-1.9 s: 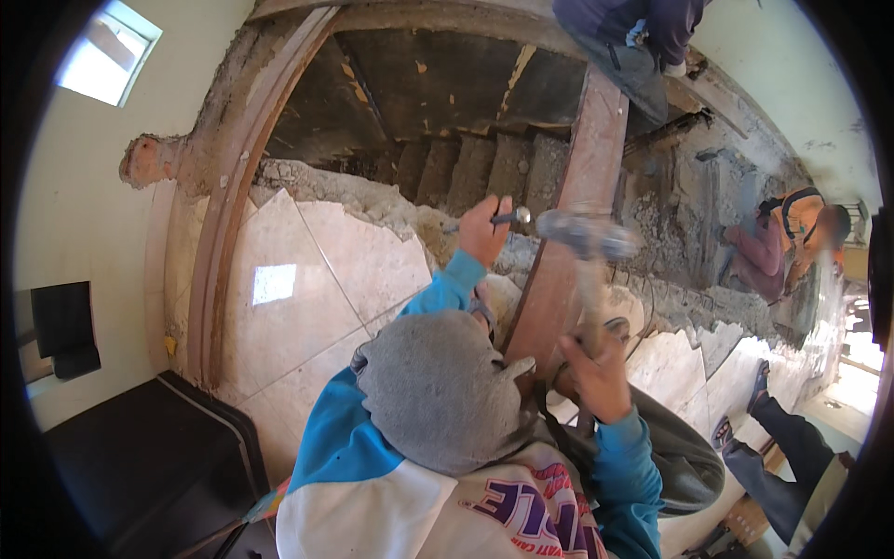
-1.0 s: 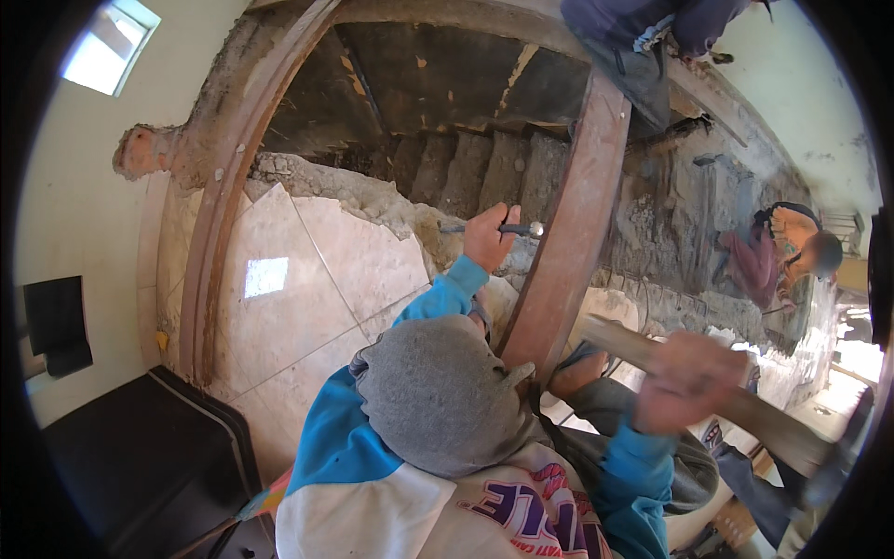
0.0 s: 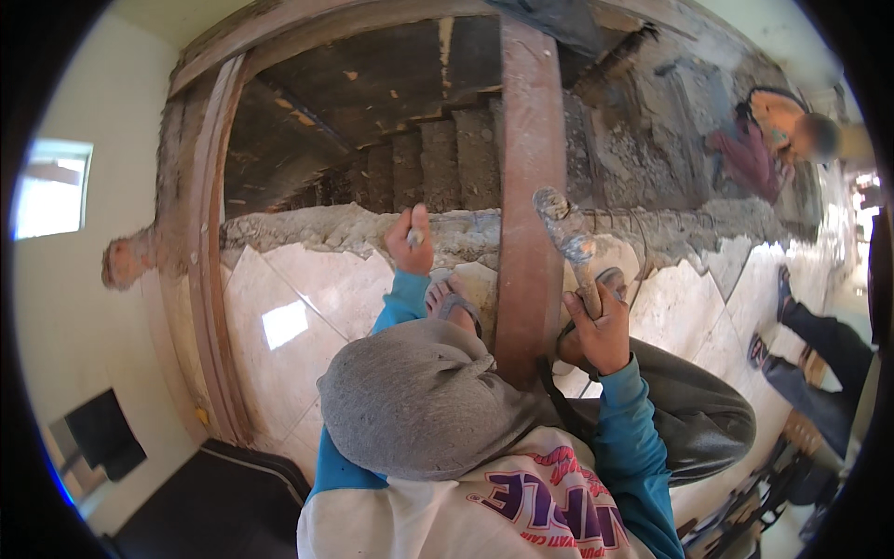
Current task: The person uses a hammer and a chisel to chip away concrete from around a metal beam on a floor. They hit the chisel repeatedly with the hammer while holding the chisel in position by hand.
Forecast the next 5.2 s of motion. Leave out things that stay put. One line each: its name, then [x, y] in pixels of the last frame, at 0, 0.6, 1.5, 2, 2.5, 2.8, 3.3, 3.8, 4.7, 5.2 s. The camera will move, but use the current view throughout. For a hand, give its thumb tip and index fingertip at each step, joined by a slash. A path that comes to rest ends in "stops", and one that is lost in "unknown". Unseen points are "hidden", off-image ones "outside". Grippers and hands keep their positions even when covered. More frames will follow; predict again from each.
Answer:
wooden-handled hammer: [583, 274] [568, 268] [564, 271] [536, 271] [455, 135] [425, 143] [441, 97] [440, 160] [427, 152] [445, 169]
long steel chisel: [415, 235] [377, 200] [444, 256] [368, 255] [348, 275] [317, 289] [324, 279] [344, 279] [370, 262] [329, 250]
left hand: [420, 207]/[418, 229] [374, 161]/[382, 189] [453, 230]/[446, 243] [355, 230]/[375, 252] [321, 259]/[344, 278] [274, 291]/[304, 307] [286, 283]/[313, 297] [312, 277]/[339, 293] [363, 247]/[378, 268] [310, 229]/[330, 250]
right hand: [569, 297]/[578, 298] [557, 291]/[560, 291] [550, 298]/[556, 298] [535, 304]/[543, 300] [464, 191]/[474, 181] [413, 177]/[426, 177] [432, 123]/[440, 128] [440, 185]/[449, 191] [433, 192]/[443, 189] [462, 220]/[469, 217]

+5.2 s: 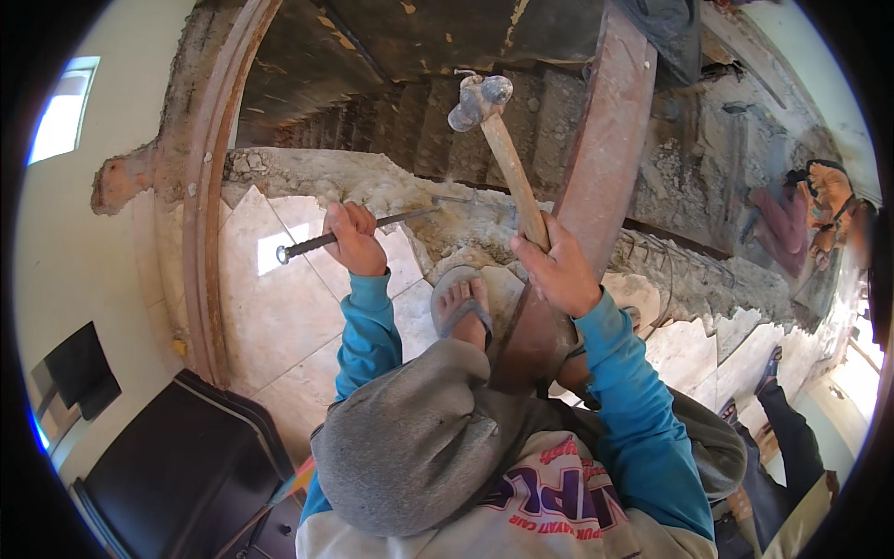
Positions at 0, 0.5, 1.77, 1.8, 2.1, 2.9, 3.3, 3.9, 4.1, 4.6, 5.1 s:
wooden-handled hammer: [513, 175] [408, 222] [774, 387] [774, 386] [737, 337] [641, 312] [724, 394] [735, 418] [616, 311] [613, 318] [774, 469]
long steel chisel: [349, 232] [363, 185] [508, 213] [507, 213] [516, 201] [520, 210] [524, 207] [519, 212] stops
left hand: [331, 204]/[351, 231] [374, 158]/[377, 167] [541, 194]/[522, 207] [540, 194]/[522, 207] [550, 182]/[531, 195] [553, 199]/[532, 209] [557, 194]/[536, 204] [553, 197]/[533, 206] [554, 193]/[532, 203] [552, 199]/[532, 209] [551, 200]/[529, 208]
right hand: [517, 245]/[522, 237] [471, 295]/[483, 259] [733, 377]/[718, 378] [735, 376]/[720, 379] [680, 337]/[665, 346] [608, 348]/[606, 358] [678, 371]/[664, 371] [699, 389]/[685, 387] [588, 359]/[583, 357] [608, 350]/[606, 358] [779, 440]/[762, 442]

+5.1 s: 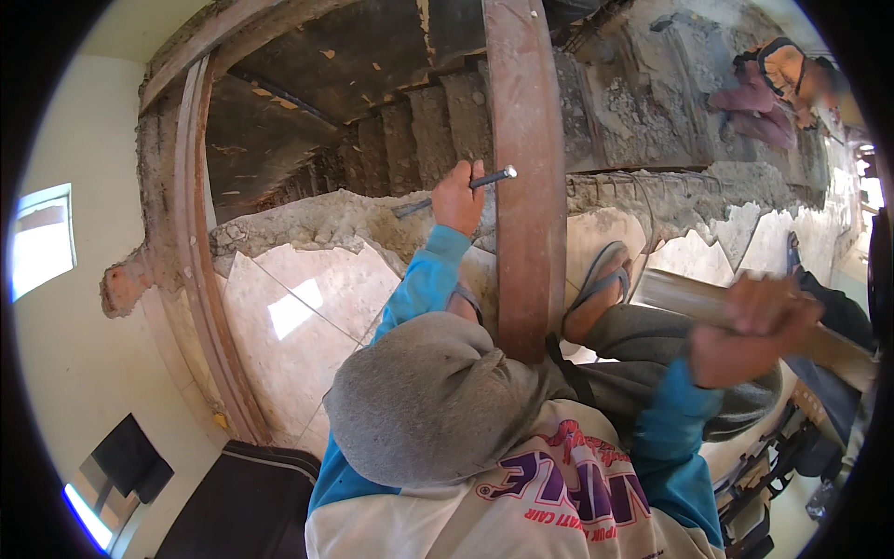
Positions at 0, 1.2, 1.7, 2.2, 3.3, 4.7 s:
wooden-handled hammer: [810, 335] [820, 327] [687, 222] [813, 320] [805, 335] [719, 319]
long steel chisel: [457, 191] [455, 191] [450, 191] [454, 248] [464, 201] [461, 197]
left hand: [482, 167]/[467, 182] [487, 172]/[468, 184] [486, 177]/[467, 190] [489, 235]/[474, 251] [498, 181]/[481, 197] [494, 176]/[477, 193]
right hand: [802, 301]/[782, 309] [822, 310]/[798, 311] [647, 269]/[636, 275] [820, 301]/[806, 280] [811, 317]/[776, 334] [674, 295]/[661, 304]

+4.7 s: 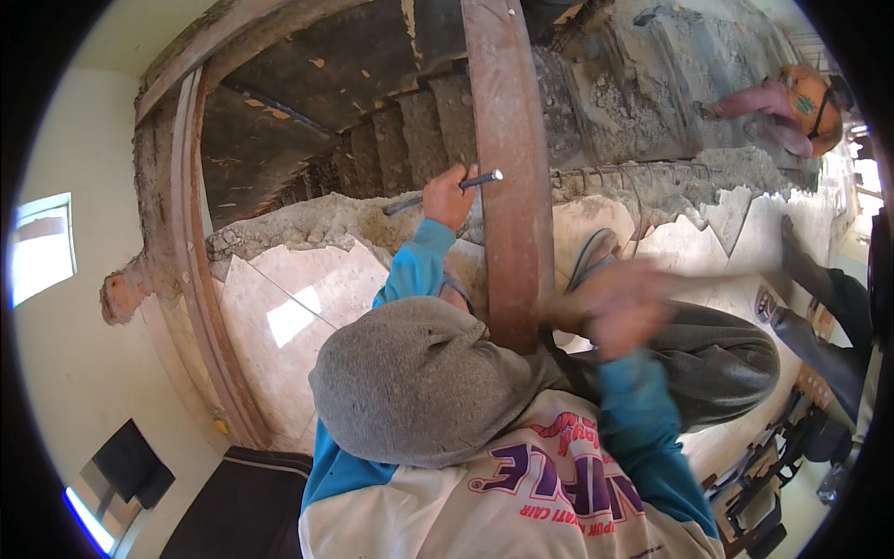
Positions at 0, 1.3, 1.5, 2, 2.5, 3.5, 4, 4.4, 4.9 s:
wooden-handled hammer: [705, 286] [650, 263] [600, 224] [547, 240] [570, 246] [754, 259] [704, 236] [574, 240] [561, 250]
left hand: [475, 169]/[460, 187] [485, 173]/[469, 188] [474, 180]/[458, 195] [475, 178]/[456, 194] [485, 176]/[466, 189] [473, 183]/[457, 196] [477, 185]/[461, 196] [478, 195]/[461, 206] [484, 189]/[468, 194]
right hand: [655, 265]/[643, 275] [595, 281]/[591, 279] [573, 257]/[573, 273] [525, 276]/[530, 286] [548, 282]/[547, 283] [725, 229]/[695, 250] [661, 235]/[652, 250] [556, 270]/[563, 281] [536, 279]/[539, 280]

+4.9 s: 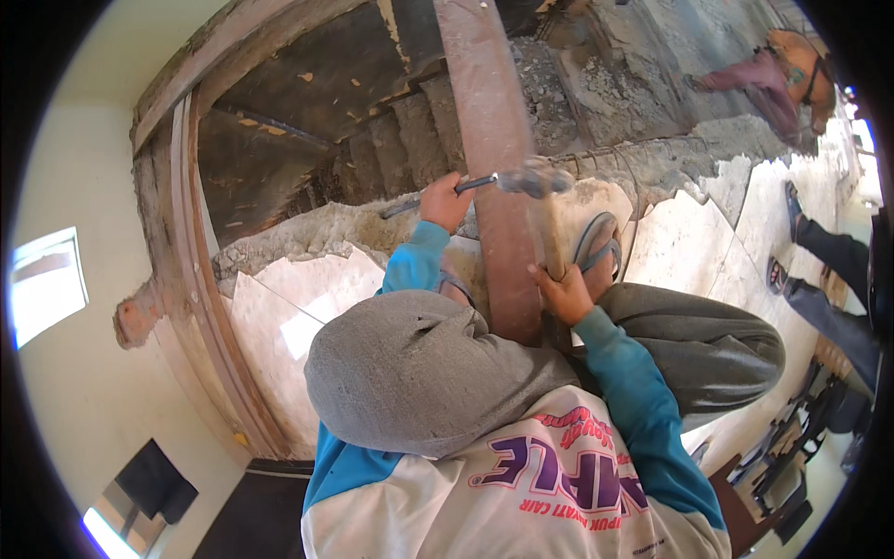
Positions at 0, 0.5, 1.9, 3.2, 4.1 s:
wooden-handled hammer: [553, 240] [666, 244] [547, 238] [594, 203] [617, 214]
left hand: [472, 187]/[457, 193] [473, 188]/[458, 195] [479, 210]/[459, 211] [484, 189]/[470, 207] [477, 187]/[461, 206]
right hand: [530, 271]/[534, 273] [616, 234]/[602, 248] [540, 266]/[549, 277] [580, 238]/[582, 253] [603, 229]/[603, 247]

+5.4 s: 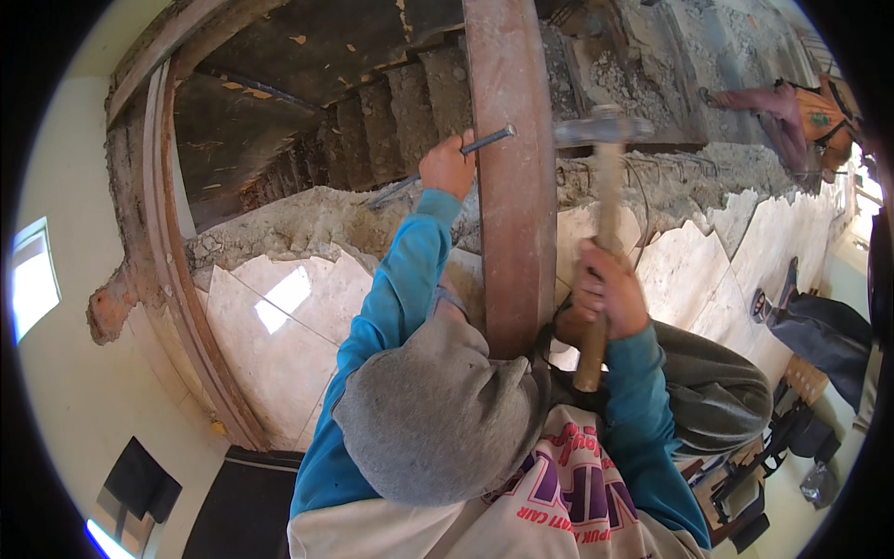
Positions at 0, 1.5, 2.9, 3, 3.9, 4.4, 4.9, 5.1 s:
wooden-handled hammer: [608, 217] [743, 275] [582, 221] [597, 223] [784, 273] [712, 217] [597, 220] [776, 251]
left hand: [472, 137]/[460, 158] [480, 151]/[467, 171] [475, 154]/[460, 169] stops
right hand: [587, 243]/[591, 262] [733, 254]/[720, 261] [582, 249]/[569, 255] [589, 247]/[578, 256] [781, 244]/[768, 254] [689, 237]/[683, 261] [582, 257]/[587, 275] [762, 235]/[746, 250]

